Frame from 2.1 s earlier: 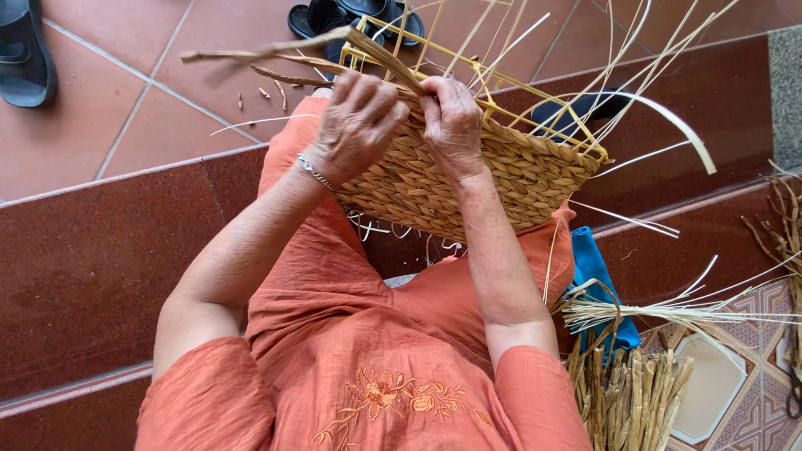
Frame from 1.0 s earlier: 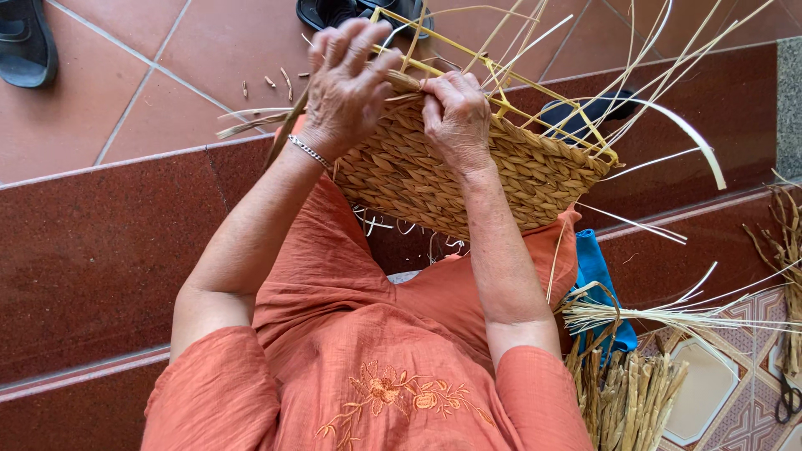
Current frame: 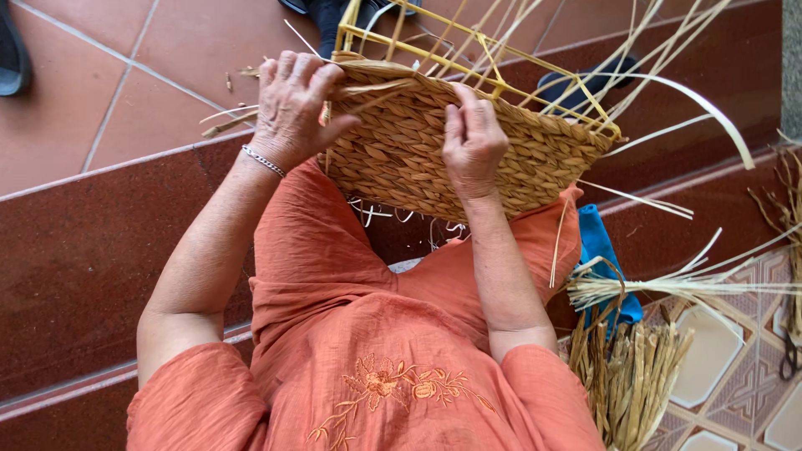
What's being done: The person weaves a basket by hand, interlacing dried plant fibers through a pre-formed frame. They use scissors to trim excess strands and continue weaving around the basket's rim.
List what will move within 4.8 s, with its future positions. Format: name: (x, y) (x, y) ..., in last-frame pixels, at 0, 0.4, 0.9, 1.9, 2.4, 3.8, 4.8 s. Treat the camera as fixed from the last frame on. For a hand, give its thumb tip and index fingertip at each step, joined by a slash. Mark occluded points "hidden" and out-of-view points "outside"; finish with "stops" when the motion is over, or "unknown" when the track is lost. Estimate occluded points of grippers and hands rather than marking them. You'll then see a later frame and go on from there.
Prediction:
woven basket on yellow wire frame: (457, 138) (457, 145) (455, 145) (453, 135) (456, 135) (447, 129) (446, 122)
dried brown fiber strand: (351, 100) (315, 87) (321, 82) (359, 18) (371, 12) (297, 46) outside
dried brown fiber strand: (345, 65) (317, 72) (328, 69) (272, 32) (287, 65) (338, 84) (277, 61)
left hand: (353, 111)/(332, 84) (330, 90)/(317, 83) (328, 74)/(323, 77) (335, 76)/(352, 65) (384, 42)/(382, 39) (323, 90)/(312, 83) outside/(325, 4)
right hand: (449, 103)/(458, 85) (456, 129)/(470, 107) (486, 103)/(497, 107) (399, 60)/(401, 59) (404, 56)/(405, 53) (381, 44)/(371, 41) (371, 34)/(373, 30)

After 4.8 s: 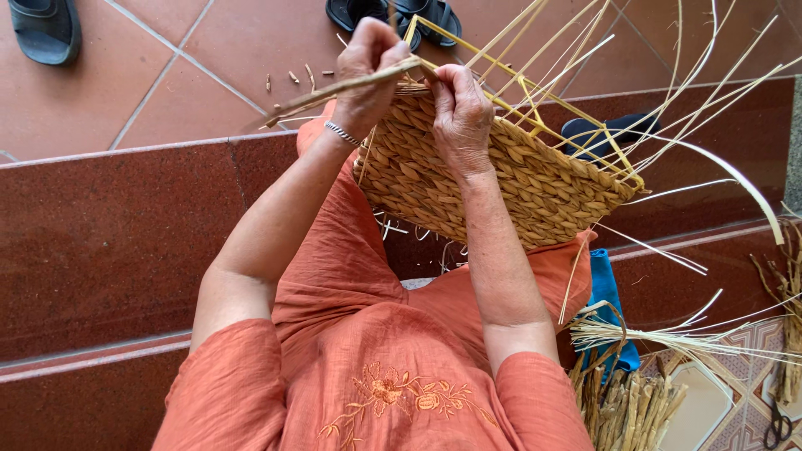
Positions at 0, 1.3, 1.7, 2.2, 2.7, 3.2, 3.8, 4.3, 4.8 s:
dried brown fiber strand: (393, 25) (382, 105) (376, 107) (380, 79) (411, 45) (417, 32) (413, 57) (356, 18) (348, 29)
dried brown fiber strand: (345, 86) (301, 70) (342, 84) (288, 59) (301, 50) (305, 64) (358, 81) (366, 77) (366, 77)
left hand: (404, 39)/(397, 44) (386, 71)/(371, 64) (364, 121)/(356, 105) (351, 71)/(357, 63) (401, 91)/(410, 71) (381, 82)/(391, 83) (393, 55)/(401, 58) (354, 8)/(367, 12) (380, 41)/(378, 46)
right hand: (433, 76)/(436, 73) (408, 113)/(409, 95) (411, 107)/(405, 78) (397, 97)/(401, 91) (394, 113)/(401, 107) (390, 109)/(399, 103) (389, 105)/(407, 104) (419, 119)/(416, 108) (408, 111)/(407, 77)

